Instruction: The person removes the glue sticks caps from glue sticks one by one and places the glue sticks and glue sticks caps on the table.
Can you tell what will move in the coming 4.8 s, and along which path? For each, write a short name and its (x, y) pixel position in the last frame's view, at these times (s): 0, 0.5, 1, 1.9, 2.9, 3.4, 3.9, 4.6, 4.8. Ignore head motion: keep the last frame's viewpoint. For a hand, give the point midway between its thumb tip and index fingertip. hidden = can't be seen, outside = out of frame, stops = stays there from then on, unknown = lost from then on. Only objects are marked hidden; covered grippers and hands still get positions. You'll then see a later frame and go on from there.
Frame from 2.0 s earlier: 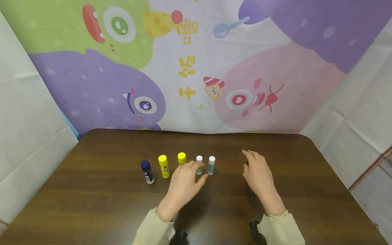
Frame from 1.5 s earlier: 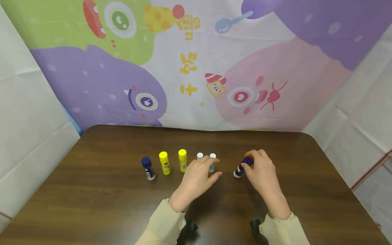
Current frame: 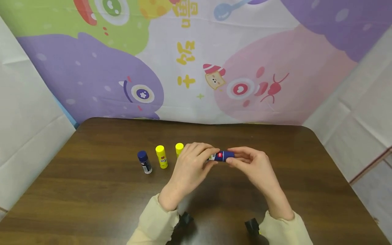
dark blue glue stick: (216, 157) (215, 158) (215, 159) (216, 156) (220, 158) (228, 156) (233, 155) stops
dark blue cap: (229, 156) (230, 157) (231, 158) (238, 155) (241, 154) (243, 154) (245, 153) (241, 156) (240, 157)
left hand: (215, 154) (215, 157) (215, 159) (213, 153) (217, 156) (225, 155) (229, 151) stops
right hand: (224, 153) (224, 155) (226, 155) (232, 154) (234, 151) (237, 150) (238, 151) (234, 154) (234, 156)

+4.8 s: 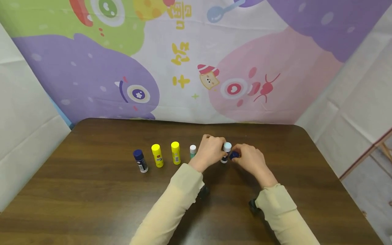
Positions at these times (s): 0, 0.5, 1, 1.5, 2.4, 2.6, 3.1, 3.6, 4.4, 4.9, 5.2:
small white cap: hidden hidden hidden hidden (205, 149) (205, 149) (205, 150) (205, 152) (213, 154) (214, 155) (217, 154)
left hand: (223, 148) (221, 149) (222, 150) (222, 149) (204, 142) (198, 148) (196, 153) (200, 155) (205, 156) stops
right hand: (228, 154) (228, 156) (228, 158) (228, 158) (221, 144) (212, 145) (200, 148) (200, 150) (207, 152) (209, 152) (211, 153)

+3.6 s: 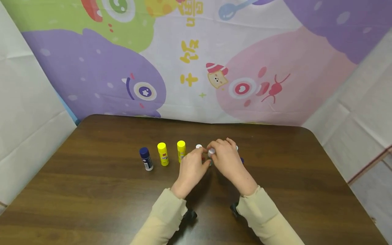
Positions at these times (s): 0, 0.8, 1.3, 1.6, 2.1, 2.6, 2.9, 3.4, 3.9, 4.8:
small green glue stick: (209, 158) (212, 159) (213, 158) (214, 157) (217, 157) (222, 161) (222, 164) (222, 166) (222, 166) (219, 169)
small white cap: (211, 152) (220, 154) (222, 155) (225, 155) (234, 157) (236, 164) (235, 168) (234, 169) stops
left hand: (206, 155) (211, 156) (213, 156) (212, 156) (215, 157) (219, 160) (219, 162) (218, 163) (217, 163) (210, 162)
right hand: (207, 150) (214, 152) (215, 152) (218, 153) (228, 154) (231, 162) stops

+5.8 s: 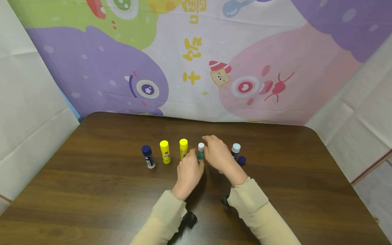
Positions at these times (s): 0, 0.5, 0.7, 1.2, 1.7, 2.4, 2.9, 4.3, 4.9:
small green glue stick: (201, 155) (200, 157) (199, 157) (204, 153) (208, 152) (208, 151) (209, 152) (239, 174) (238, 173)
small white cap: (201, 146) (200, 149) (200, 149) (207, 145) (215, 145) (222, 144) (231, 147) (249, 173) (248, 178)
left hand: (197, 155) (198, 157) (198, 159) (202, 152) (207, 151) (206, 152) (207, 153) (233, 172) (232, 172)
right hand: (201, 141) (197, 147) (197, 148) (203, 144) (210, 143) (216, 142) (226, 145) (244, 169) (242, 175)

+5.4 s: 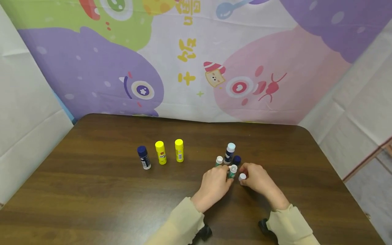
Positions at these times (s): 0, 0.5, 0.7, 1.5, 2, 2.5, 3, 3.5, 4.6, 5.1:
yellow glue stick: (179, 153) (179, 153) (179, 153) (179, 152) (178, 155) (181, 155) (186, 154) (191, 157) (201, 163) (215, 176)
yellow cap: (179, 143) (179, 143) (179, 143) (179, 143) (180, 146) (184, 148) (191, 148) (199, 152) (228, 157) (236, 178)
left hand: (226, 172) (201, 159) (183, 152) (179, 150) (179, 153) (182, 154) (187, 153) (194, 156) (201, 163) (213, 174)
right hand: (237, 174) (237, 158) (222, 151) (179, 140) (175, 143) (180, 148) (185, 149) (193, 151) (220, 156) (230, 176)

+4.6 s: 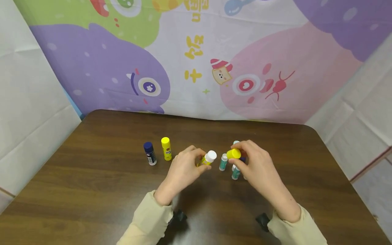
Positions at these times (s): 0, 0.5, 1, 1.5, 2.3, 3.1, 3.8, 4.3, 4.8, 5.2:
yellow glue stick: (207, 160) (221, 173) (224, 178) stops
yellow cap: (234, 154) (242, 176) (239, 184) (240, 187) stops
yellow glue stick: (167, 149) (167, 149) (167, 149) (167, 149) (167, 149) (167, 149) (167, 150) (170, 151) (177, 151) (183, 152)
left hand: (206, 161) (218, 171) (221, 175) (224, 178) (205, 169) (167, 153) (169, 152) (171, 155) (178, 153) (183, 154)
right hand: (227, 154) (235, 174) (234, 183) (233, 185) (233, 177) (172, 142) (165, 141) (170, 146) (177, 146) (184, 145)

